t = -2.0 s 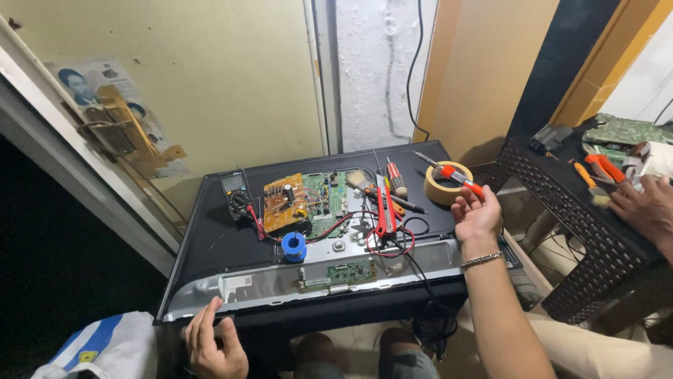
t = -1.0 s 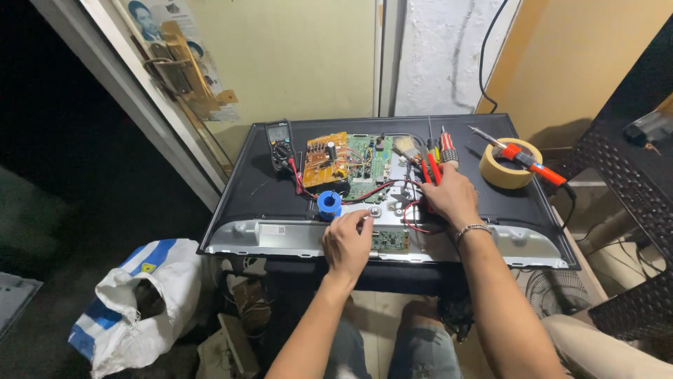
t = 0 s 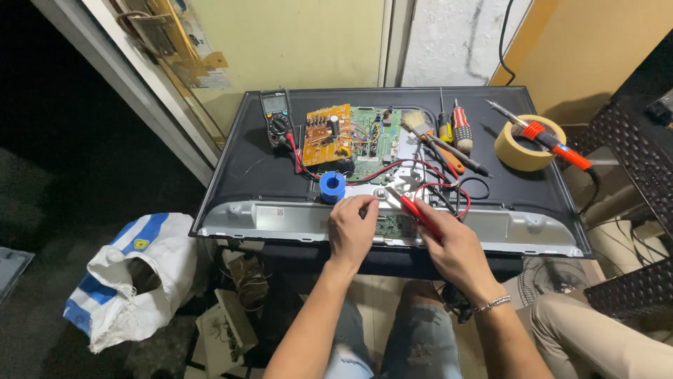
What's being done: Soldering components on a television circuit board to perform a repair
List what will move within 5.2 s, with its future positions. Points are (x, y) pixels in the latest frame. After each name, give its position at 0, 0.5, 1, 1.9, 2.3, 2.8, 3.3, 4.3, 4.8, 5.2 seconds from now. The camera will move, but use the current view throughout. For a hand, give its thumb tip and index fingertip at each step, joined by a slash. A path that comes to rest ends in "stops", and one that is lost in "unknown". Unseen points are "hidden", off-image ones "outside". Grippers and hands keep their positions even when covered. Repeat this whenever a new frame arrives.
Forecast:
red utility knife: (416, 214) (416, 215) (413, 215) (412, 213) (411, 211) (410, 210) (470, 197) (497, 176) (497, 175) (488, 162)
left hand: (375, 202)/(377, 202) (375, 203)/(377, 204) (378, 201)/(377, 201) (377, 198)/(377, 200) (377, 197)/(377, 199) (383, 199)/(384, 203) (371, 204)/(370, 207) (389, 193)/(388, 196) (376, 192)/(379, 196) (244, 327)/(239, 326)
right hand: (417, 229)/(413, 197) (417, 231)/(412, 199) (418, 231)/(411, 204) (418, 230)/(411, 203) (420, 228)/(408, 200) (420, 226)/(408, 201) (465, 215)/(471, 182) (491, 189)/(499, 164) (492, 189)/(499, 165) (487, 175)/(500, 156)

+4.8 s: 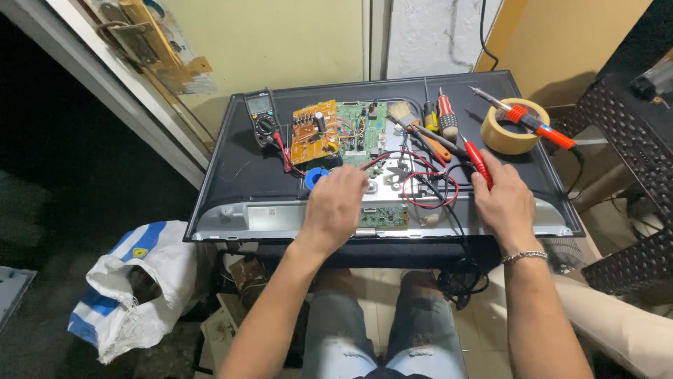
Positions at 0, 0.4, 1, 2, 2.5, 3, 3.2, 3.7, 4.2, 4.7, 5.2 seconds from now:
orange-handled soldering iron: (525, 118) (525, 118) (536, 120) (514, 158) (511, 174) (477, 208) (429, 235) (424, 244) (470, 206) (459, 219) (453, 220)
red utility knife: (476, 160) (469, 148) (469, 164) stops
blue solder wire spool: (317, 180) (317, 180) (317, 180) (317, 180) (304, 198) (347, 255) (380, 287) (382, 302) (341, 251) (348, 238) (349, 238)
left hand: (360, 185)/(364, 189) (243, 328)/(238, 327) (274, 359)/(275, 358) (303, 228)/(291, 218) (320, 192)/(305, 185) (350, 237)/(352, 243) (390, 269)/(388, 276) (397, 287)/(395, 292) (348, 232)/(348, 242) (356, 222)/(357, 233) (360, 227)/(358, 237)
right hand: (476, 175)/(482, 151) (470, 162)/(481, 142) (581, 147)/(571, 137) (533, 186)/(530, 166) (541, 183)/(531, 183) (517, 236)/(494, 209) (436, 273)/(437, 246) (417, 270)/(421, 267) (492, 216)/(485, 207) (478, 209)/(471, 217) (469, 210)/(462, 218)

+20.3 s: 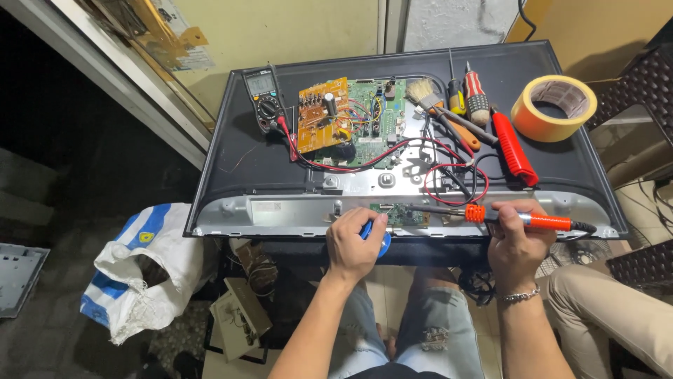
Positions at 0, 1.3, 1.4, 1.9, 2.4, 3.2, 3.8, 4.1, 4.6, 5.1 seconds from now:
blue solder wire spool: (374, 236) (373, 237) (373, 237) (374, 236) (374, 236) (374, 235) (327, 183) (331, 178) (337, 180) (348, 181)
left hand: (383, 216)/(380, 226) (381, 217)/(380, 226) (381, 217)/(380, 226) (383, 217)/(381, 226) (382, 216)/(380, 226) (383, 218)/(380, 225) (337, 172)/(334, 178) (349, 172)/(339, 171) (349, 171)/(352, 171) (360, 173)/(363, 174)

